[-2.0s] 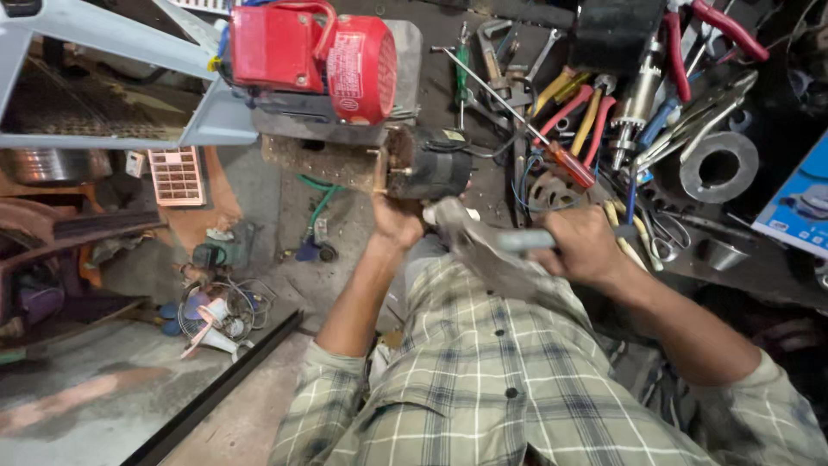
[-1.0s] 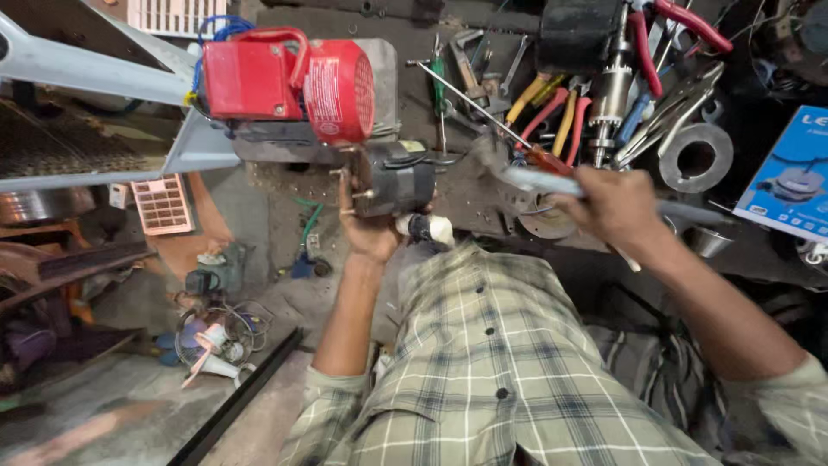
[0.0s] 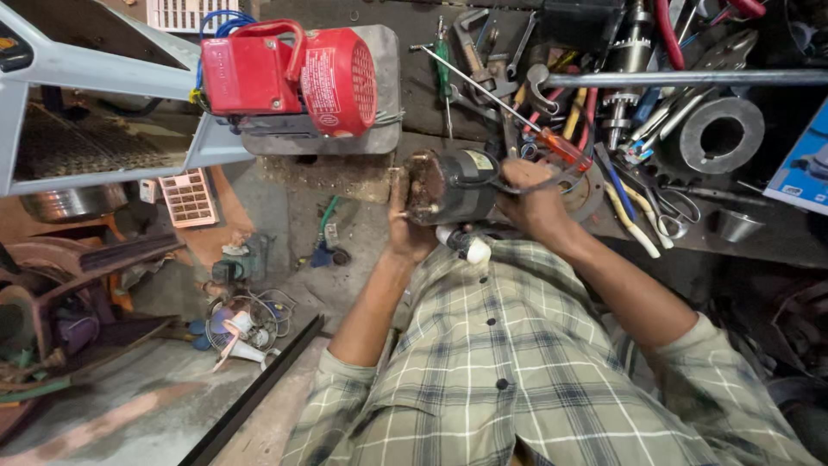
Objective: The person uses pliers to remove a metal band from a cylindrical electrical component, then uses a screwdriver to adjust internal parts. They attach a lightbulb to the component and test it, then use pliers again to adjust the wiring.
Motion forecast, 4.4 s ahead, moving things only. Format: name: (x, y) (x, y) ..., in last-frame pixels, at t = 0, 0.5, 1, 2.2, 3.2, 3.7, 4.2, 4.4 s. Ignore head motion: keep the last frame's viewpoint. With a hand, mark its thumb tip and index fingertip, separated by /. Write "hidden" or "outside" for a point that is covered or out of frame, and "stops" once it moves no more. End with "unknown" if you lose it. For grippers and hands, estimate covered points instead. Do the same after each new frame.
black cylindrical motor: (453, 186) (454, 192) (445, 197) (436, 207) (444, 202) (445, 203) (446, 202) (440, 203)
black and white wired capacitor: (467, 245) (464, 249) (455, 251) hidden hidden hidden hidden (416, 207)
left hand: (399, 173)/(443, 158) (403, 177)/(440, 163) (397, 187)/(432, 168) (442, 237)/(425, 167) (439, 237)/(424, 172) (442, 238)/(429, 171) (446, 243)/(429, 167) (422, 235)/(406, 172)
right hand: (496, 196)/(501, 182) (505, 200)/(507, 192) (495, 207)/(486, 192) (546, 135)/(543, 119) unknown

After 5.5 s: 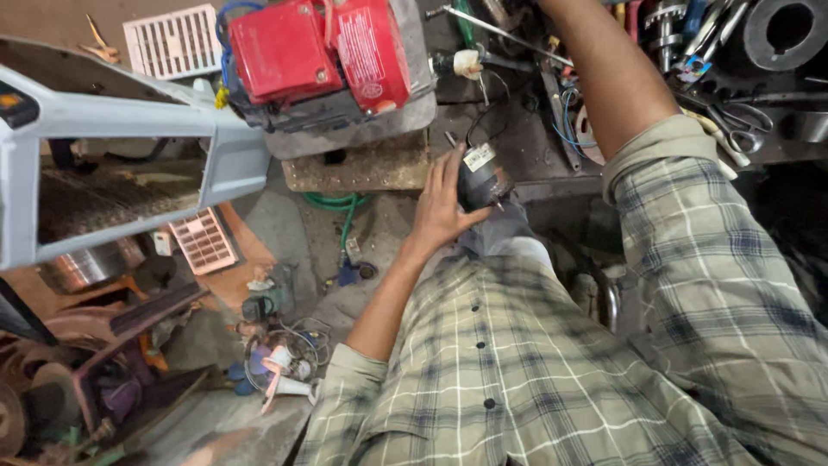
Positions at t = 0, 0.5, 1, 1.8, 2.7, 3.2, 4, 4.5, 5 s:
black cylindrical motor: (483, 177) (485, 173) (484, 176) (481, 166) (498, 171) (521, 150) (524, 152) (494, 168) (502, 164)
small silver wrench: hidden hidden hidden (513, 189) (523, 190) (551, 169) (556, 216) (525, 193) (524, 193)
left hand: (490, 213)/(459, 145) (489, 210)/(469, 139) (491, 211)/(469, 141) (485, 200)/(471, 130) (497, 202)/(485, 127) (527, 184)/(535, 128) (534, 185)/(529, 125) (505, 205)/(469, 131) (506, 203)/(484, 124)

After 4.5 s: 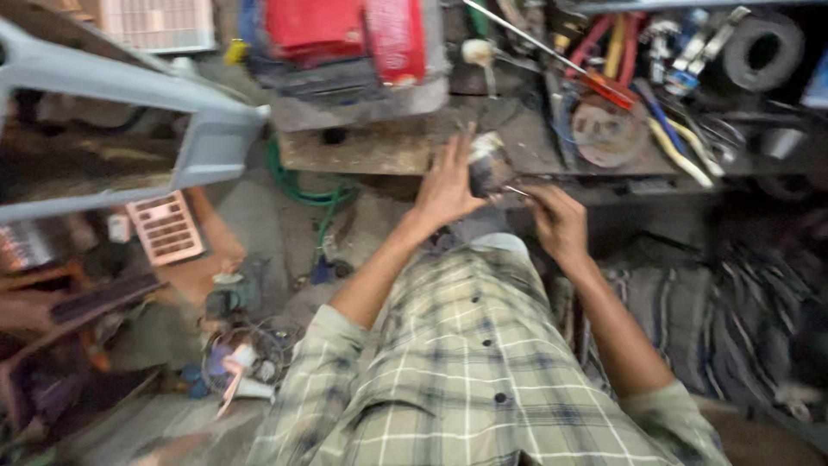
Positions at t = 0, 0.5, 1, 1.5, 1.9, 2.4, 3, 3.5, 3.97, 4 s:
black cylindrical motor: (489, 164) (498, 160) (499, 158) (509, 157) (510, 159) (507, 161) (505, 159) stops
small silver wrench: (517, 190) (518, 189) (520, 186) (532, 172) (518, 185) (504, 198) (513, 195) (512, 194) (503, 200) (504, 196)
left hand: (497, 201)/(469, 126) (499, 199)/(485, 119) (503, 197)/(492, 111) (503, 192)/(498, 106) (500, 188)/(502, 101) (496, 187)/(500, 103) (497, 191)/(498, 106) (495, 192)/(497, 106) (486, 187)/(493, 106) (488, 188)/(493, 106)
right hand: (532, 202)/(528, 190) (533, 199)/(525, 183) (530, 194)/(528, 181) (529, 192)/(535, 178) (498, 223)/(495, 216) (496, 235)/(494, 219) (504, 223)/(502, 212) (507, 221)/(510, 211) (502, 229)/(491, 219) (510, 226)/(499, 216)

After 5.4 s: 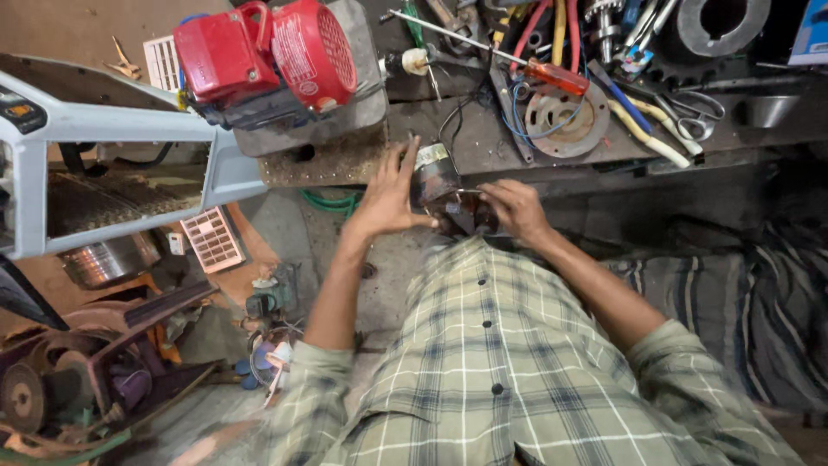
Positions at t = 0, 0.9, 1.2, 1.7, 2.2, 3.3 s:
black cylindrical motor: (435, 175) (445, 159) (450, 159) (462, 144) (476, 142) (477, 147)
small silver wrench: (472, 192) (471, 185) (476, 181) (492, 166) (509, 145) (527, 155)
left hand: (439, 225)/(416, 138) (435, 199)/(450, 113) (448, 189)/(454, 118) (467, 173)/(475, 126) (480, 162)/(480, 117) (478, 169)/(472, 133)
right hand: (484, 200)/(482, 188) (491, 190)/(483, 178) (493, 185)/(485, 173) (508, 170)/(499, 161) (510, 148)/(518, 142) (540, 126)/(526, 155)

